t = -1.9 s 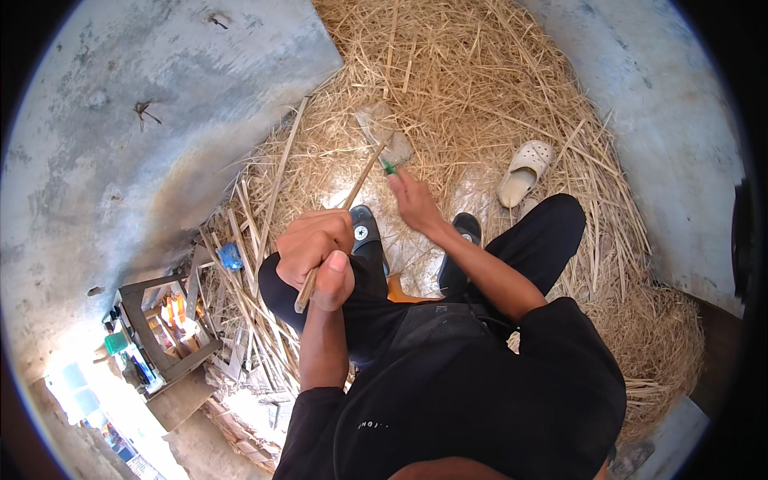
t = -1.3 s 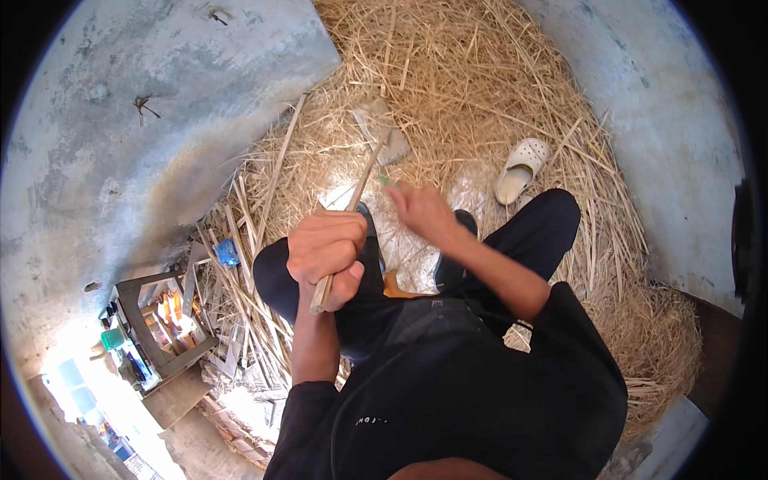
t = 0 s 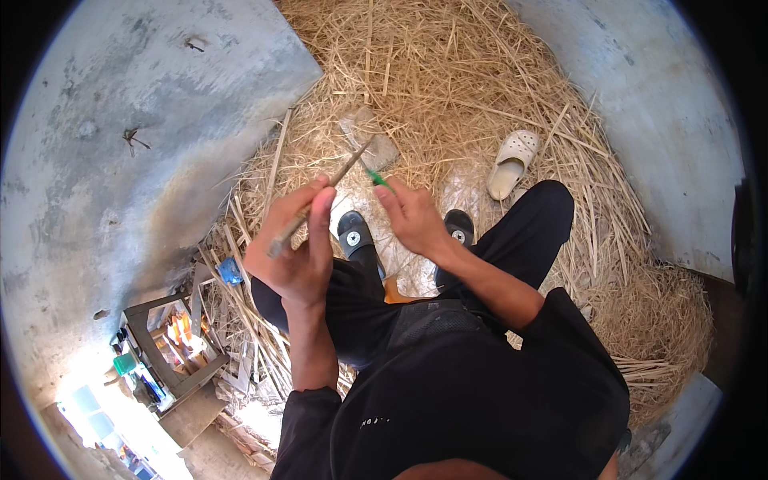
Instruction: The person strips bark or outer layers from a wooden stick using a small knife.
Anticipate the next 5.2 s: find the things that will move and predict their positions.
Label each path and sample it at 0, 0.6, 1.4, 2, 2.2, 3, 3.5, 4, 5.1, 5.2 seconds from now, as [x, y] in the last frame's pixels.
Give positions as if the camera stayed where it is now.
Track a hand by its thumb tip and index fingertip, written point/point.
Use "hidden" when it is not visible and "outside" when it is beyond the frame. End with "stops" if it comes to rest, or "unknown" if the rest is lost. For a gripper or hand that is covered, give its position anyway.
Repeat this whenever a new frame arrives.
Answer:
flat wooden stick: [329, 184] [350, 196] [366, 199] [349, 210] [324, 208] [330, 212] [331, 215] [338, 212] [331, 203] [318, 203]
small green-handled knife: [376, 178] [379, 181] [403, 167] [401, 171] [378, 179] [370, 182] [366, 185] [388, 182] [398, 157] [391, 162]
left hand: [330, 191]/[318, 185] [346, 217]/[337, 216] [387, 232]/[363, 226] [323, 226]/[333, 239] [279, 217]/[303, 231] [291, 220]/[311, 230] [289, 219]/[312, 231] [298, 210]/[313, 223] [280, 222]/[301, 232] [259, 226]/[288, 230]
right hand: [378, 188]/[388, 201] [376, 191]/[384, 198] [398, 172]/[409, 187] [399, 171]/[414, 182] [381, 190]/[391, 203] [374, 191]/[385, 209] [363, 193]/[380, 202] [386, 190]/[397, 197] [396, 161]/[406, 170] [389, 172]/[397, 178]

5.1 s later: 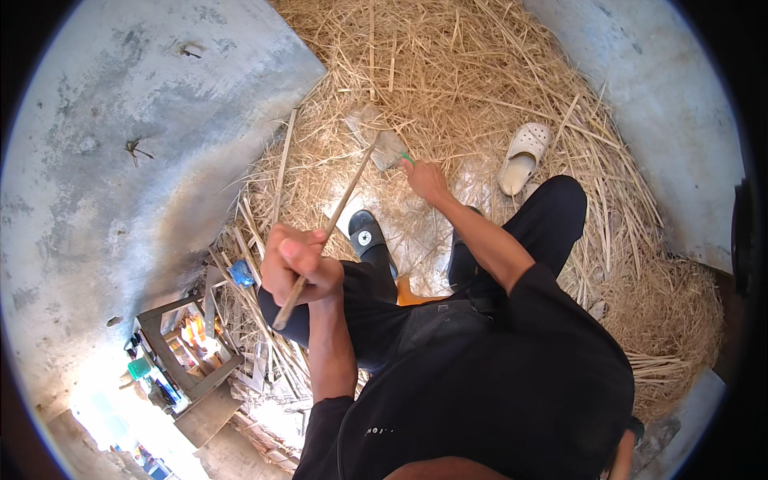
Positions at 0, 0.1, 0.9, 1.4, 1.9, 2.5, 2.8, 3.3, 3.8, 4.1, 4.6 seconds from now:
flat wooden stick: [336, 216] [323, 216] [325, 213] [347, 218] [345, 211] [316, 223] [303, 228] [301, 234] [305, 244] [327, 244] [318, 257]
small green-handled knife: [406, 156] [398, 162] [383, 188] [398, 170] [400, 155] [385, 167] [380, 183] [361, 202] [367, 202] [415, 174] [379, 214]
left hand: [284, 238]/[307, 246] [263, 243]/[294, 244] [262, 236]/[289, 243] [302, 234]/[322, 238] [296, 237]/[318, 242] [232, 251]/[268, 269] [205, 264]/[241, 281] [215, 264]/[252, 277] [233, 266]/[270, 281] [270, 262]/[295, 269] [270, 276]/[293, 284]
right hand: [403, 160]/[413, 168] [396, 172]/[404, 178] [382, 196]/[394, 204] [393, 173]/[408, 183] [400, 162]/[412, 171] [388, 176]/[398, 180] [382, 190]/[393, 195] [367, 208]/[379, 215] [370, 207]/[379, 208] [413, 176]/[426, 187] [384, 223]/[395, 223]

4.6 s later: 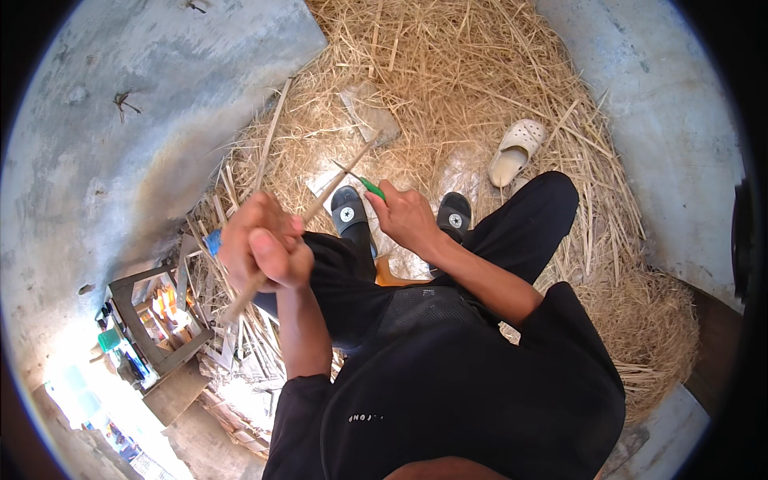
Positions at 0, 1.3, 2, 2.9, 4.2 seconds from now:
flat wooden stick: [311, 212] [328, 210] [324, 216] [314, 194] [335, 194]
small green-handled knife: [370, 186] [356, 178] [363, 178] [385, 163] [369, 174]
left hand: [256, 228]/[279, 241] [320, 295]/[303, 276] [322, 313]/[302, 291] [280, 266]/[283, 198] [304, 243]/[316, 250]
right hand: [374, 195]/[385, 197] [359, 187]/[371, 184] [366, 187]/[378, 185] [386, 173]/[392, 177] [371, 181]/[377, 195]

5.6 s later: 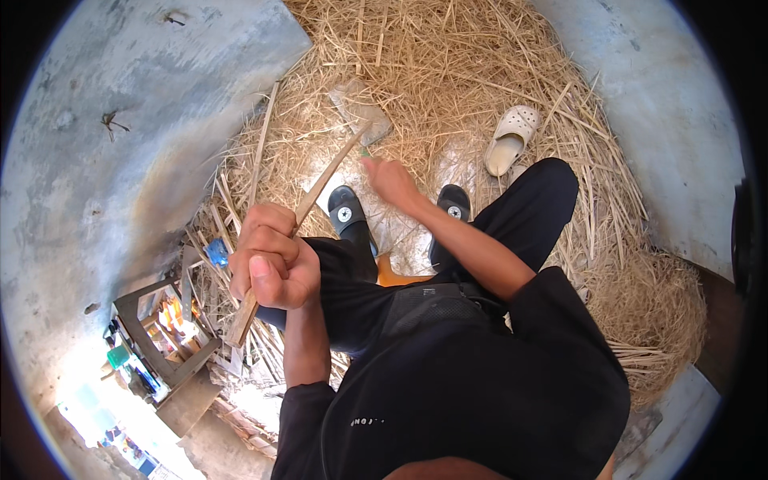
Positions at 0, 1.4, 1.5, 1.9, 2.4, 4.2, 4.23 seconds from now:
flat wooden stick: [302, 211] [326, 212] [318, 213] [319, 208] [299, 218] [279, 211] [278, 213]
small green-handled knife: [365, 154] [396, 166] [378, 168] [374, 155] [355, 148] [330, 175] [330, 175]
left hand: [261, 256]/[281, 268] [295, 249]/[312, 249] [293, 256]/[311, 258] [286, 252]/[302, 256] [267, 264]/[280, 277] [228, 254]/[249, 239] [226, 255]/[248, 240]
right hand: [360, 162]/[374, 172] [394, 171]/[406, 176] [375, 174]/[385, 181] [374, 168]/[386, 178] [357, 155]/[369, 160] [332, 184]/[346, 184] [331, 184]/[345, 183]

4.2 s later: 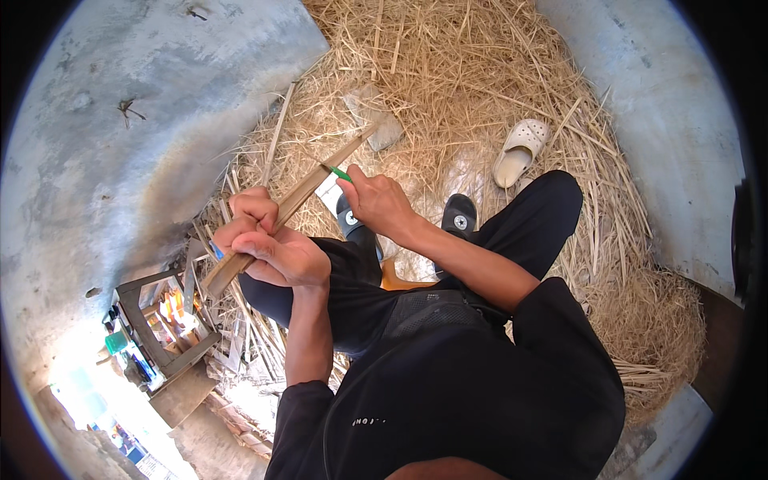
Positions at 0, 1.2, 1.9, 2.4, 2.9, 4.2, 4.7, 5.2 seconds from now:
flat wooden stick: [292, 204] [327, 195] [361, 193] [363, 200] [323, 200] [348, 209] [344, 209] [325, 210]
small green-handled knife: [341, 174] [374, 149] [383, 149] [388, 149] [366, 173] [386, 157] [391, 156] [383, 152]
left hand: [238, 240]/[259, 229] [270, 268]/[299, 241] [346, 265]/[344, 255] [352, 257]/[343, 261] [309, 263]/[304, 255] [317, 248]/[334, 257] [318, 247]/[330, 254] [283, 245]/[305, 260]
right hand: [342, 183]/[355, 183] [376, 150]/[378, 164] [381, 155]/[392, 160] [387, 154]/[398, 164] [366, 180]/[379, 187] [386, 161]/[395, 171] [390, 159]/[400, 168] [380, 160]/[392, 167]

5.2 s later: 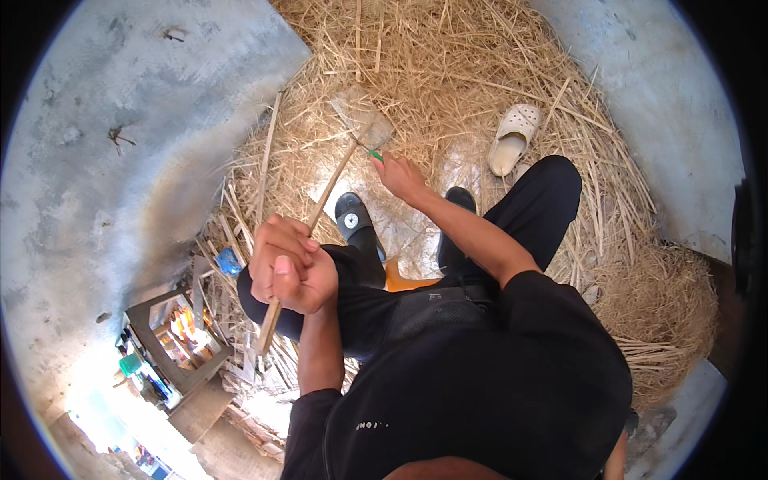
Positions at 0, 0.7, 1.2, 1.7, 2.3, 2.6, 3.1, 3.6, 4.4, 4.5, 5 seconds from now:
flat wooden stick: [312, 222] [316, 214] [336, 221] [326, 208] [349, 209] [347, 216] [321, 220] [304, 222] [309, 222] [323, 210] [317, 215]
small green-handled knife: [374, 154] [356, 187] [368, 185] [396, 162] [403, 161] [392, 167] [392, 161] [366, 162] [382, 172] [411, 168] [368, 162]
left hand: [274, 261]/[298, 273] [292, 259]/[268, 245] [335, 295]/[319, 269] [292, 259]/[320, 242] [358, 250]/[341, 255] [357, 250]/[340, 259] [297, 304]/[312, 256] [242, 265]/[284, 266] [251, 261]/[292, 273] [259, 255]/[297, 268] [289, 267]/[303, 279]
right hand: [373, 163]/[385, 168] [363, 193]/[372, 194] [372, 191]/[387, 194] [398, 175]/[409, 181] [400, 169]/[413, 174] [389, 174]/[397, 178] [394, 170]/[400, 177] [366, 169]/[379, 171] [386, 178]/[394, 181] [402, 174]/[409, 174] [377, 168]/[381, 178]

